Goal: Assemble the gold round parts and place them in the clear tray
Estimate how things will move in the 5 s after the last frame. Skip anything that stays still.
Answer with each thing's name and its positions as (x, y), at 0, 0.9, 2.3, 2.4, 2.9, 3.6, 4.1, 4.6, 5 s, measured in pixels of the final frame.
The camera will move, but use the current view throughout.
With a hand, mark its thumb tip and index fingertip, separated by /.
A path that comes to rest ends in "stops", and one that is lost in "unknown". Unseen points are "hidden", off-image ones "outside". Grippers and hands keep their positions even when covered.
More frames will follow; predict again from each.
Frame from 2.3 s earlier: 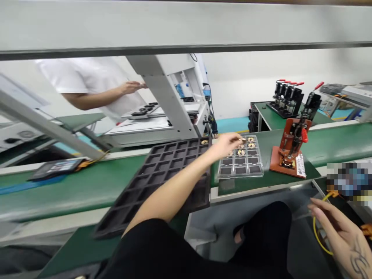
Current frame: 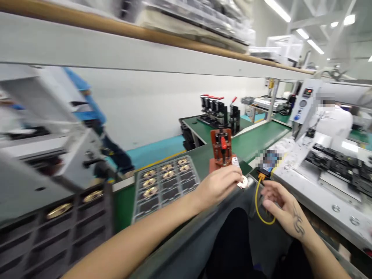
gold round case: (242, 182) outside outside outside stops
gold round case: hidden hidden (342, 168) (321, 176) (286, 212) (283, 209) (302, 223) (308, 227) (306, 230)
bronze round cover disc: hidden hidden hidden hidden hidden hidden (320, 233) (321, 242) (307, 232)
left hand: (235, 181)/(240, 183) outside/(370, 173) (340, 177)/(341, 168) (324, 182)/(325, 174) (287, 221)/(288, 214) (286, 219)/(286, 213) (309, 235)/(303, 219) (307, 222)/(310, 221) (305, 225)/(310, 223)
right hand: (265, 202)/(263, 185) outside outside outside (309, 222)/(303, 216) (290, 231)/(286, 230) (322, 230)/(323, 235) (326, 238)/(326, 252) (314, 232)/(315, 242)

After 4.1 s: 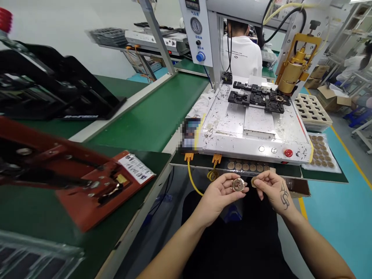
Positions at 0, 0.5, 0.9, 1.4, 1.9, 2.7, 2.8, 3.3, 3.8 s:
gold round case: (238, 185) (242, 189) (242, 193) (243, 193) (239, 191) (227, 193) (225, 196) (188, 183) (132, 175)
bronze round cover disc: (254, 182) (256, 189) (243, 193) (243, 193) (240, 190) (227, 192) (226, 196) (190, 181) (135, 173)
left hand: (244, 195)/(239, 179) (239, 189)/(244, 179) (238, 192)/(244, 181) (239, 193)/(245, 182) (238, 194)/(236, 175) (227, 195)/(228, 194) (225, 196)/(226, 196) outside unknown
right hand: (254, 180)/(256, 180) (258, 185)/(260, 192) (248, 190)/(251, 195) (247, 190)/(250, 195) (243, 193)/(241, 190) (230, 198)/(228, 182) (228, 205)/(220, 187) (194, 192)/(186, 178) (133, 184)/(132, 170)

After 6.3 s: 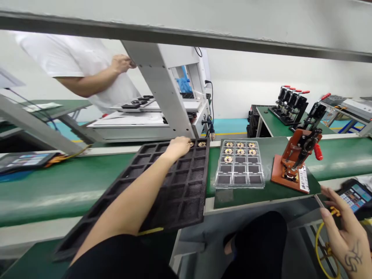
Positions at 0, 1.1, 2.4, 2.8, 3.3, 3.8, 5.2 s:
gold round case: (228, 159) hidden hidden outside outside outside outside
right hand: (320, 208)/(327, 188) outside unknown

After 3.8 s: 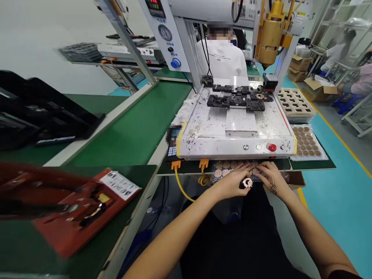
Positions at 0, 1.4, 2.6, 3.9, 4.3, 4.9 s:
gold round case: (247, 183) (240, 185) (235, 193) (186, 213) (98, 225) (54, 226)
bronze round cover disc: hidden (256, 183) (238, 193) (201, 203) (151, 192) (100, 201)
left hand: (248, 189)/(251, 182) (239, 183)/(243, 176) (234, 193)/(241, 182) (199, 206)/(202, 199) outside outside
right hand: (258, 173)/(255, 168) (258, 180)/(260, 182) (242, 190)/(246, 196) (209, 208)/(192, 197) (159, 200)/(141, 189) (103, 208)/(94, 201)

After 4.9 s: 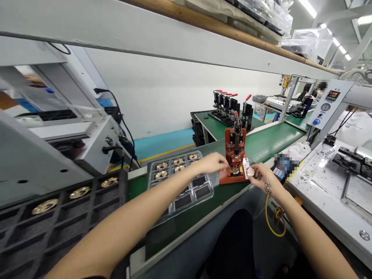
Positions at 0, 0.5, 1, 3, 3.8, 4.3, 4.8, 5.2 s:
gold round case: (235, 170) (229, 169) (195, 164) outside hidden hidden hidden hidden
gold round case: (251, 172) (240, 167) (236, 169) stops
gold round case: (196, 164) (196, 164) (196, 164) (196, 164) (268, 187) outside outside outside
bronze round cover disc: (251, 172) (240, 167) hidden hidden hidden hidden hidden hidden
left hand: (228, 161)/(227, 163) (231, 173)/(230, 170) (199, 169)/(197, 162) (123, 176)/(126, 174) (263, 184)/(268, 186) outside outside outside
right hand: (250, 176)/(249, 170) (238, 172)/(238, 167) (236, 174)/(235, 168) (260, 198)/(259, 189) (281, 205)/(279, 186) outside outside outside

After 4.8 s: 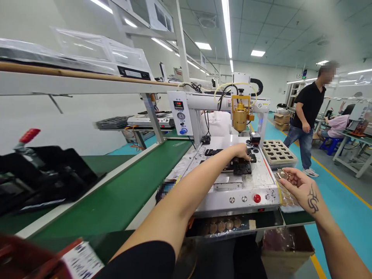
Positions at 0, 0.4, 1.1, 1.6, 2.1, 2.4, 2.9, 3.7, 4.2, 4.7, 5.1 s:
gold round case: (283, 174) (252, 157) (247, 156) (243, 153) stops
gold round case: hidden (245, 145) (202, 173) (215, 222) (233, 246) (233, 246) (236, 239) (198, 271) (202, 278) outside (205, 277)
bronze round cover disc: hidden hidden hidden hidden hidden hidden (256, 242) (223, 261) (204, 278) outside (206, 276)
left hand: (251, 162)/(246, 158) (246, 150)/(244, 147) (206, 181)/(208, 172) (214, 235)/(215, 219) (234, 257)/(237, 242) (234, 257)/(236, 243) (239, 246)/(239, 236) (191, 268)/(204, 253) outside/(205, 260) outside/(207, 261) outside/(211, 262)
right hand: (278, 178)/(280, 170) (251, 161)/(254, 157) (245, 158)/(246, 158) (274, 196)/(280, 193) (242, 229)/(239, 227) (241, 234)/(237, 230) (258, 246)/(258, 246) (223, 256)/(228, 261) (209, 271)/(216, 278) (209, 274)/outside (211, 274)/(219, 278)

